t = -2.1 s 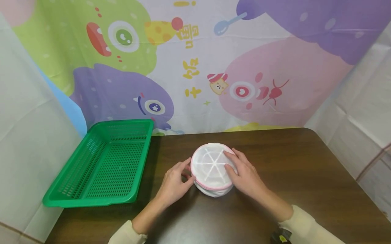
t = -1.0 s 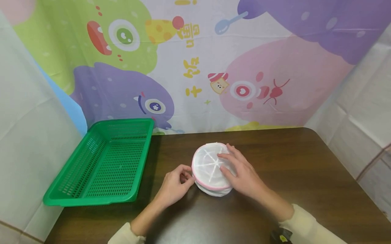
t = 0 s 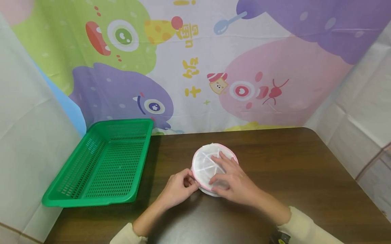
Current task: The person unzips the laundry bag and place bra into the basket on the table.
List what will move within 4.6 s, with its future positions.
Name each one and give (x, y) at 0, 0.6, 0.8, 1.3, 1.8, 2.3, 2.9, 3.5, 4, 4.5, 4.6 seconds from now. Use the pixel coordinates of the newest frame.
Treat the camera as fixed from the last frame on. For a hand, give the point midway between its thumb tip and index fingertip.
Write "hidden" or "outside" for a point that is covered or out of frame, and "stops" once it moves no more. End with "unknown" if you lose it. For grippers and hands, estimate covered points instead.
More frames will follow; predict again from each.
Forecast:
left hand: (195, 179) (196, 179) (195, 179) (195, 179) (194, 178) (190, 176) (189, 175) (193, 169) stops
right hand: (210, 184) (210, 187) (210, 186) (212, 183) (213, 180) (214, 177) (213, 180) stops

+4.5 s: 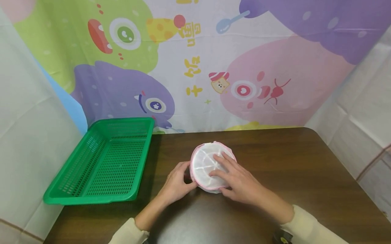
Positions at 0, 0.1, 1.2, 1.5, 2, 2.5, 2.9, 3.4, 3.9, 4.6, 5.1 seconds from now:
right hand: (212, 179) (212, 179) (211, 179) (211, 179) (211, 176) (211, 171) (211, 163) (214, 150) (220, 136) (226, 126) (229, 125)

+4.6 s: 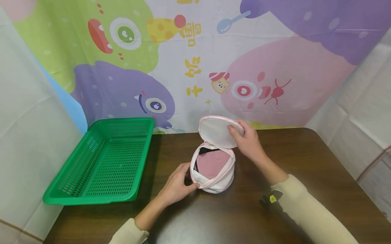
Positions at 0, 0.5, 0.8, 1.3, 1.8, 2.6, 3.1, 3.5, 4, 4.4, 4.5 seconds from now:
left hand: (196, 170) (195, 171) (195, 170) (194, 168) (194, 167) (191, 163) (192, 160) (196, 165) (191, 163) stops
right hand: (226, 127) (230, 125) (233, 126) (237, 129) (232, 134) (232, 133) (230, 142) (223, 151) (227, 154) stops

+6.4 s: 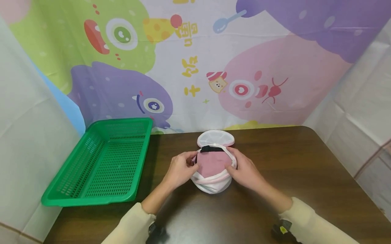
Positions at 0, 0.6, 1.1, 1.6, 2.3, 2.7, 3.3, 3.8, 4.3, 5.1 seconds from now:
pink bra with black straps: (213, 163) (212, 163) (212, 163) (210, 163) (205, 160) (205, 161) (206, 160) (203, 156) (201, 154) (199, 154)
left hand: (197, 157) (199, 156) (199, 156) (196, 157) (190, 155) (190, 154) (190, 153) (188, 149) (183, 147) (182, 147)
right hand: (223, 154) (226, 155) (227, 156) (227, 156) (228, 156) (222, 157) (223, 159) (225, 158) (224, 159) (224, 163)

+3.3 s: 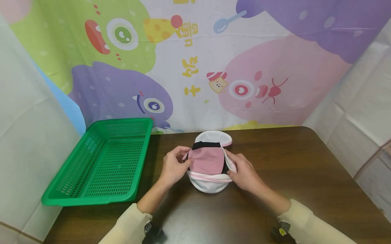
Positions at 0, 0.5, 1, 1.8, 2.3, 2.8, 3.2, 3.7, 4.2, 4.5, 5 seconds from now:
pink bra with black straps: (206, 160) (203, 156) (201, 154) (199, 154) (198, 151) (195, 148) (192, 149) (189, 150) (182, 149) (177, 148) (169, 146)
left hand: (190, 154) (188, 149) (183, 147) (182, 147) (181, 144) (177, 141) (175, 141) (172, 141) (165, 140) (161, 138) (153, 137)

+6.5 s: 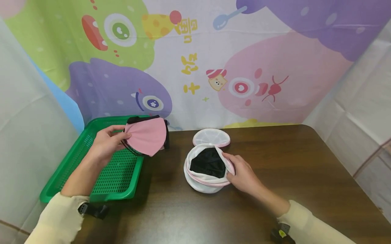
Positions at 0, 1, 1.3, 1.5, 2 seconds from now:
pink bra with black straps: (147, 136) (132, 128) (129, 126) (127, 126) (123, 123)
left hand: (132, 130) (117, 127) (114, 128) (113, 127) (106, 126)

